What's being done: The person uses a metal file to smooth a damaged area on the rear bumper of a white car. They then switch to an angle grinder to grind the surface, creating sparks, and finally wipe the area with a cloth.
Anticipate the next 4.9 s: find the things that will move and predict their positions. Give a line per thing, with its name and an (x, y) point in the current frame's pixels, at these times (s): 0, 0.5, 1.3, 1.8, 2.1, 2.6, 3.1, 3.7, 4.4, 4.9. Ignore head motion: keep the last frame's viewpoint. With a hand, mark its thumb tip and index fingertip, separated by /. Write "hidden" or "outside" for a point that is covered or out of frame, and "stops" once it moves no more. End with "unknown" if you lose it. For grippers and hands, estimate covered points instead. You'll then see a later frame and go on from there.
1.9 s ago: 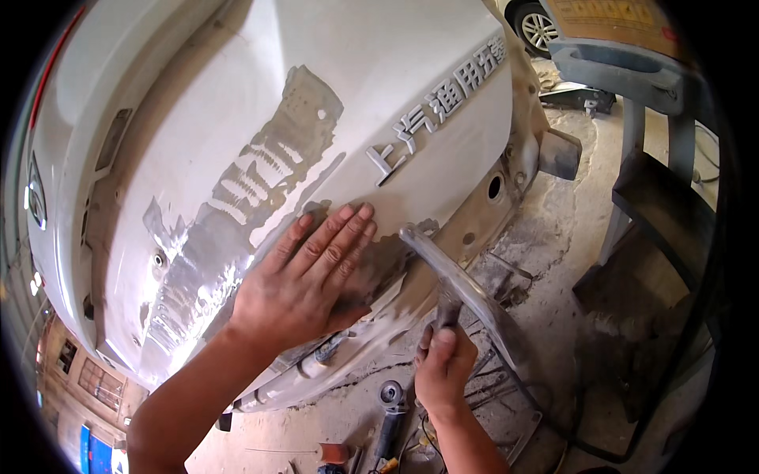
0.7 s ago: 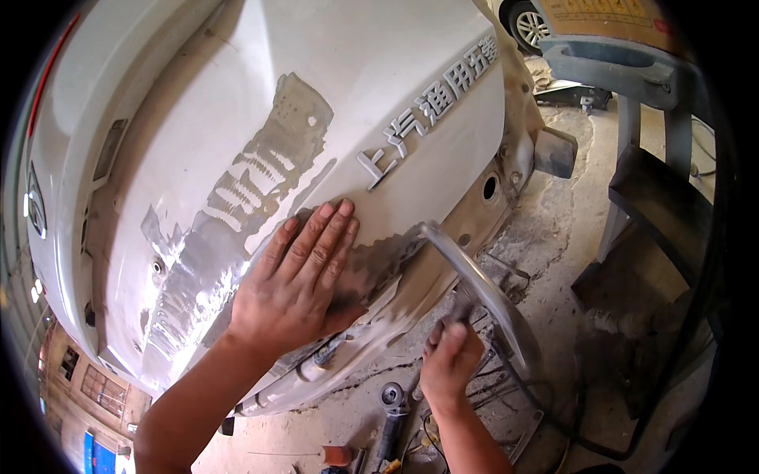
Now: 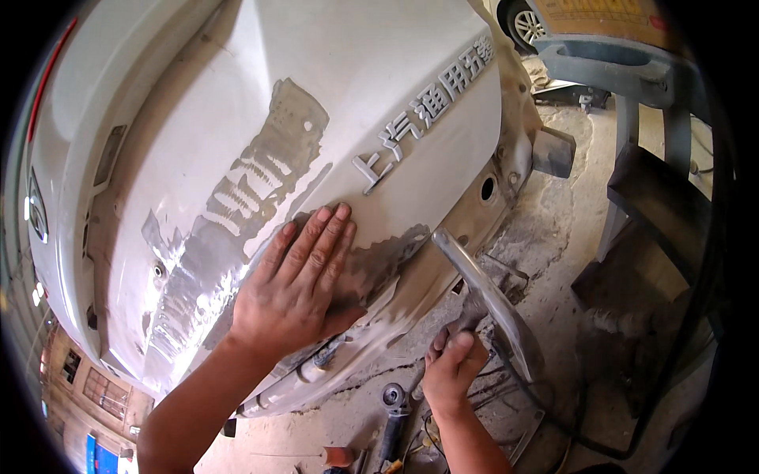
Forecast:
metal body hammer: (478, 296) (475, 282) (484, 232) (478, 238) (480, 231) (482, 236) (472, 258) (452, 257) (469, 257) (454, 281)
right hand: (462, 324)/(440, 342) (462, 317)/(444, 338) (474, 280)/(450, 300) (461, 272)/(440, 297) (468, 274)/(443, 295) (467, 274)/(445, 295) (461, 291)/(439, 313) (446, 297)/(432, 315) (466, 297)/(446, 322) (440, 309)/(425, 323)

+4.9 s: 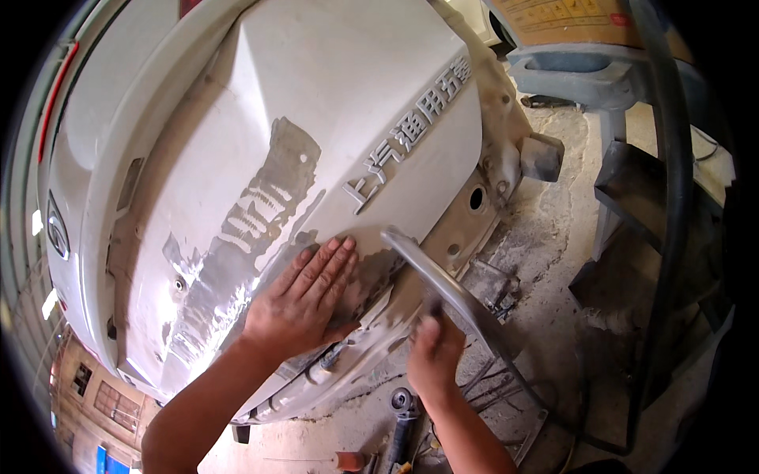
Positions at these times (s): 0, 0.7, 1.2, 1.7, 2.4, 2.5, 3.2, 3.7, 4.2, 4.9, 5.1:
metal body hammer: (441, 288) (462, 288) (463, 282) (433, 292) (448, 292) (445, 301) (457, 293) (456, 283) (452, 282) (440, 289) (424, 286)
right hand: (427, 313)/(419, 327) (448, 314)/(433, 332) (452, 309)/(440, 330) (421, 323)/(414, 331) (438, 324)/(428, 336) (430, 323)/(424, 327) (444, 320)/(434, 337) (444, 307)/(432, 328) (439, 314)/(434, 325) (423, 317)/(417, 327) (411, 315)/(405, 307)

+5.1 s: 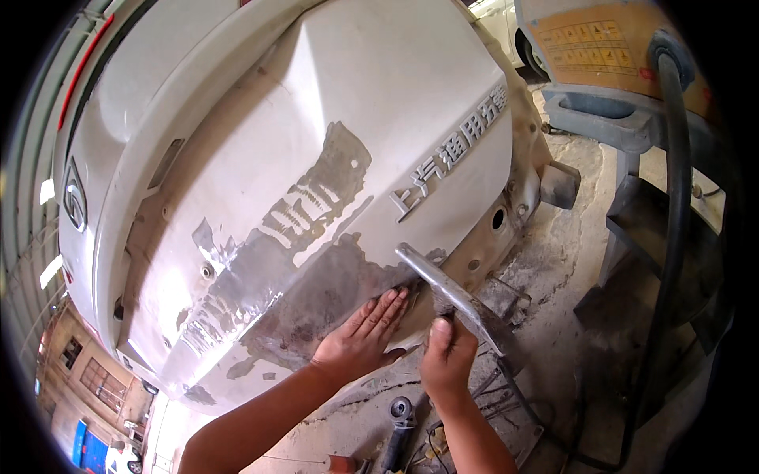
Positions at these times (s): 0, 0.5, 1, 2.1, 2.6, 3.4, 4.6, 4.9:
metal body hammer: (447, 296) (459, 284) (457, 296) (468, 310) (462, 322) hidden hidden hidden
right hand: (433, 323)/(426, 316) (453, 311)/(443, 333) (442, 321)/(437, 313) (450, 329)/(445, 320) (453, 335)/(446, 338) (472, 438)/(476, 441) (342, 265)/(411, 246) (367, 270)/(428, 242)

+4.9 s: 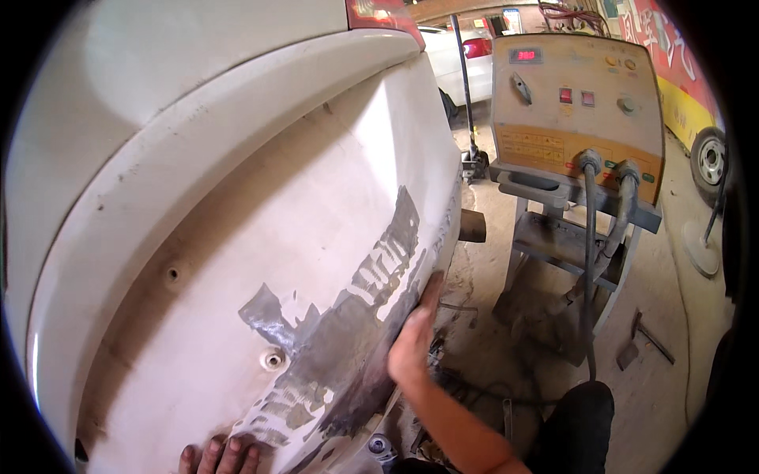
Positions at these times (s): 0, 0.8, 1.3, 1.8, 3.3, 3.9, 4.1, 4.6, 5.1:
left hand: outside/(251, 451) outside/(254, 449) outside/(258, 451) outside/(254, 458) outside/(250, 452) outside/(223, 460) outside/(179, 440) unknown
right hand: (417, 309)/(437, 280) (475, 199)/(453, 197) (349, 400)/(387, 353) (344, 417)/(386, 368) (277, 466)/(344, 409) outside outside outside (305, 466)/(287, 418)

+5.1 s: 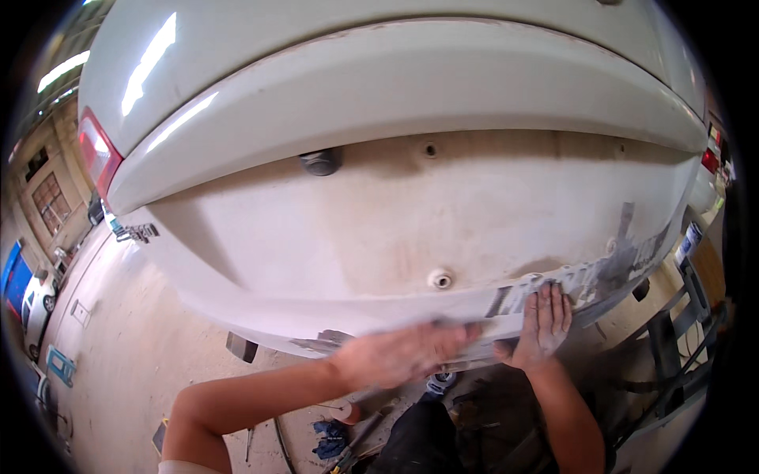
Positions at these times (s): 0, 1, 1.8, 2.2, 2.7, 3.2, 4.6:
metal body hammer: hidden hidden hidden hidden (463, 420) (395, 390) (404, 399)
left hand: (432, 362)/(465, 337) (392, 367)/(391, 349) (456, 331)/(369, 341) (431, 340)/(359, 323) (421, 347)/(356, 327) (428, 352)/(373, 334) (428, 356)/(380, 339)
right hand: (498, 343)/(530, 294) (495, 355)/(530, 319) (487, 471)/(491, 457) (489, 451)/(497, 441) (462, 436)/(474, 419) (402, 412)/(419, 396) (412, 413)/(431, 401)

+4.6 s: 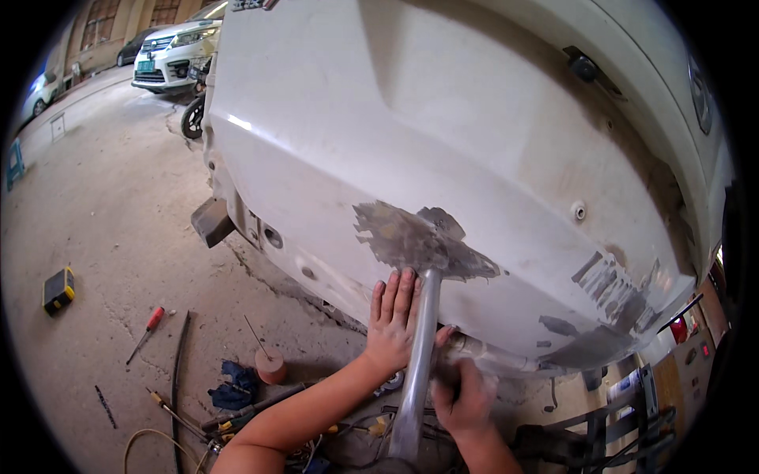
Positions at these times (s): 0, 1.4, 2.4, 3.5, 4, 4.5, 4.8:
metal body hammer: (422, 358) (437, 354) (415, 341) (416, 340) (430, 333) (422, 374) (410, 367)
left hand: (448, 325)/(417, 280) (442, 319)/(418, 274) (466, 332)/(434, 285) (463, 332)/(440, 282) (443, 328)/(440, 287) (476, 319)/(444, 261) (484, 335)/(455, 280)
right hand: (432, 377)/(449, 372) (444, 377)/(460, 373) (420, 364)/(444, 358) (432, 360)/(445, 348) (439, 362)/(454, 347) (431, 390)/(452, 380) (425, 387)/(447, 372)

